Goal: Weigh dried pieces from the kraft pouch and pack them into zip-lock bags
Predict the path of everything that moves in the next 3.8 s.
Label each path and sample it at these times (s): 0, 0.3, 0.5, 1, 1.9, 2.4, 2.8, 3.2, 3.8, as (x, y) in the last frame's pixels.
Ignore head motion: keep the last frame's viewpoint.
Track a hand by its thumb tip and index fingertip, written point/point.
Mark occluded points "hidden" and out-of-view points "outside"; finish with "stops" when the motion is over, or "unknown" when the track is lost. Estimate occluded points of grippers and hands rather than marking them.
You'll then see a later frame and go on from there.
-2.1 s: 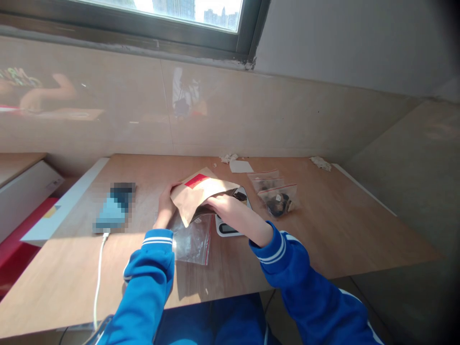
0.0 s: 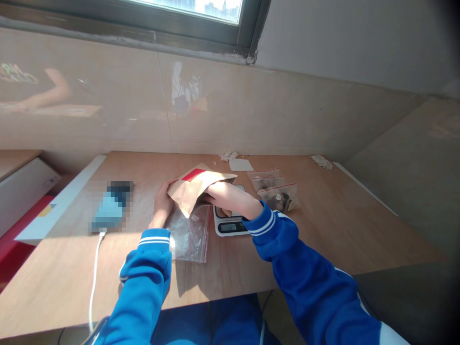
kraft paper pouch: (195, 188) (196, 187) (194, 186) (194, 182) (195, 182) (194, 181) (176, 159) (177, 159) (181, 161)
left hand: (177, 191)/(179, 181) (178, 189)/(179, 180) (178, 190)/(178, 181) (179, 191)/(178, 181) (181, 192)/(178, 181) (181, 191)/(178, 181) (177, 187)/(165, 181) (176, 188)/(167, 184) (176, 189)/(168, 184)
right hand: (201, 195)/(190, 193) (214, 193)/(197, 191) (219, 189)/(203, 189) (253, 212)/(255, 204) (262, 214)/(257, 212) (262, 218)/(257, 217) (262, 219)/(256, 218) (261, 218)/(254, 211) (253, 211)/(246, 202)

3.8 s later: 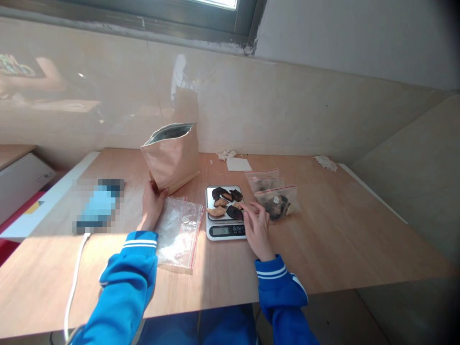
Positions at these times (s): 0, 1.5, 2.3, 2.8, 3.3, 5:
kraft paper pouch: (173, 159) (186, 169) (192, 188) (190, 191) hidden hidden
dried piece, dark on one side and tan on the other: (234, 213) (252, 221) stops
dark lobed dried piece: hidden hidden hidden hidden (248, 218) (241, 194)
right hand: (247, 214)/(240, 204) (263, 220)/(256, 213) (202, 198)/(195, 199) unknown

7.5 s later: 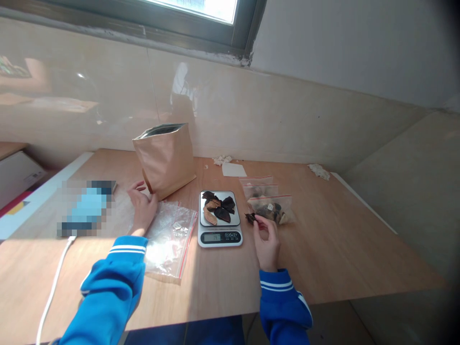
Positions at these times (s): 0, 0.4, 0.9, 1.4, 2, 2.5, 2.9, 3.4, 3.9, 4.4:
dried piece, dark on one side and tan on the other: (251, 218) (233, 218) stops
small dark dried piece: (208, 196) (208, 196) (208, 196) (208, 196) (208, 196) (208, 196) (207, 196) (225, 189) (244, 215) (244, 217)
left hand: (157, 194)/(146, 181) (156, 195)/(145, 181) (151, 195)/(140, 182) (144, 198)/(148, 197) (148, 201)/(155, 198) (161, 189)/(128, 176) (165, 191)/(141, 177) (165, 192)/(144, 177) (162, 193)/(152, 183) (162, 193)/(151, 184)
right hand: (257, 223)/(255, 218) (240, 228)/(236, 219) (255, 225)/(248, 216) (248, 225)/(243, 219) (249, 225)/(244, 219) (213, 194)/(212, 192) (213, 191)/(212, 188) (229, 185)/(228, 180) (252, 222)/(250, 215) (248, 229)/(244, 221)

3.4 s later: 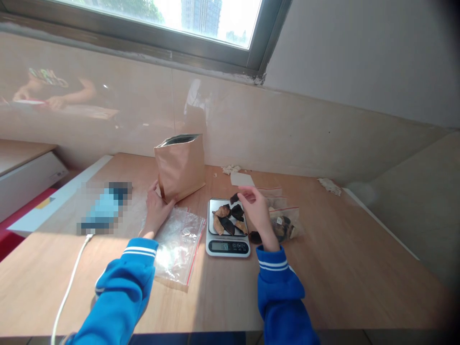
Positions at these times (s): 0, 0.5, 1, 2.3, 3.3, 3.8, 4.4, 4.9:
clear zip-lock bag with red seal: (178, 248) (178, 248) (178, 248) (178, 248) (178, 248) (178, 248) (169, 232) (165, 234)
dried piece, dark on one side and tan on the other: (241, 227) (241, 227) (241, 227) (241, 227) (244, 228) (256, 249) hidden hidden
small dark dried piece: (234, 198) (252, 226) (252, 230) stops
small dark dried piece: (254, 237) (254, 237) (255, 237) (217, 206) stops
left hand: (176, 197)/(158, 182) (173, 198)/(164, 187) (174, 198)/(164, 189) (155, 198)/(153, 186) (168, 203)/(157, 189) (170, 213)/(175, 209) (183, 235)/(181, 240) (182, 234)/(177, 243)
right hand: (239, 194)/(238, 189) (260, 234)/(258, 226) (255, 241)/(252, 232) (251, 213)/(243, 210) (245, 235)/(246, 225) (261, 249)/(256, 241) stops

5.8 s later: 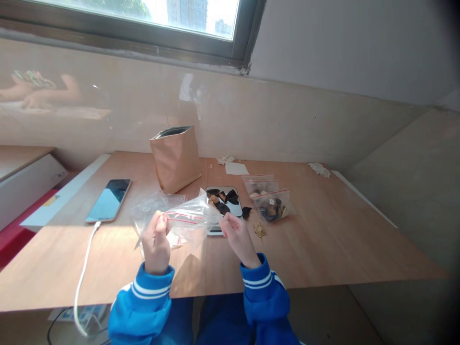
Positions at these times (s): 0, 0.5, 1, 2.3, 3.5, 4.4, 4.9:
clear zip-lock bag with red seal: (187, 215) (196, 204) (186, 205) (181, 205) (177, 203) (182, 203) (175, 200)
dark lobed dried piece: (232, 196) (232, 196) (232, 196) (232, 196) (232, 196) (192, 191) hidden
left hand: (167, 217)/(170, 232) (182, 201)/(190, 202) (174, 207)/(181, 195) (172, 209)/(180, 195) (170, 204)/(176, 189) (176, 203)/(175, 188) (167, 201)/(173, 186)
right hand: (217, 218)/(222, 234) (218, 219)/(212, 211) (227, 213)/(223, 209) (207, 199)/(207, 187) (187, 182)/(189, 174) (185, 192)/(188, 179) (199, 193)/(201, 184)

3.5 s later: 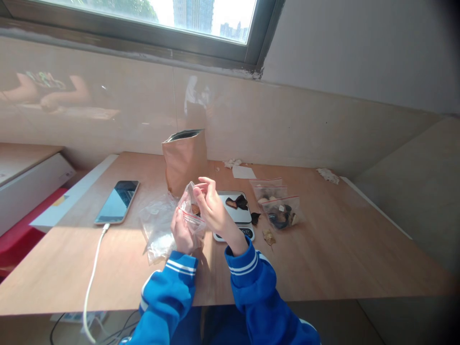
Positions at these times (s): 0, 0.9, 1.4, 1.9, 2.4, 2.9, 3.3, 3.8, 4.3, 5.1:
clear zip-lock bag with red seal: (193, 211) (199, 210) (194, 207) (204, 222) (204, 239) (214, 241) (216, 246) (215, 249) stops
dark lobed dried piece: (241, 202) (205, 197) hidden hidden hidden hidden hidden hidden hidden hidden
left hand: (181, 209)/(185, 193) (186, 208)/(185, 192) (178, 206)/(184, 190) (197, 224)/(201, 227) (189, 223)/(190, 224) (189, 224)/(196, 222) (188, 229)/(196, 224) (182, 233)/(182, 226) (180, 234)/(179, 228) (181, 235)/(183, 231)
right hand: (201, 187)/(201, 179) (197, 197)/(199, 184) (211, 199)/(212, 189) (220, 222)/(213, 210) (239, 229)/(233, 219) (242, 226)/(232, 225) (253, 233)/(238, 225) (254, 234)/(241, 230) (253, 234)/(241, 234) (256, 231)/(244, 235)

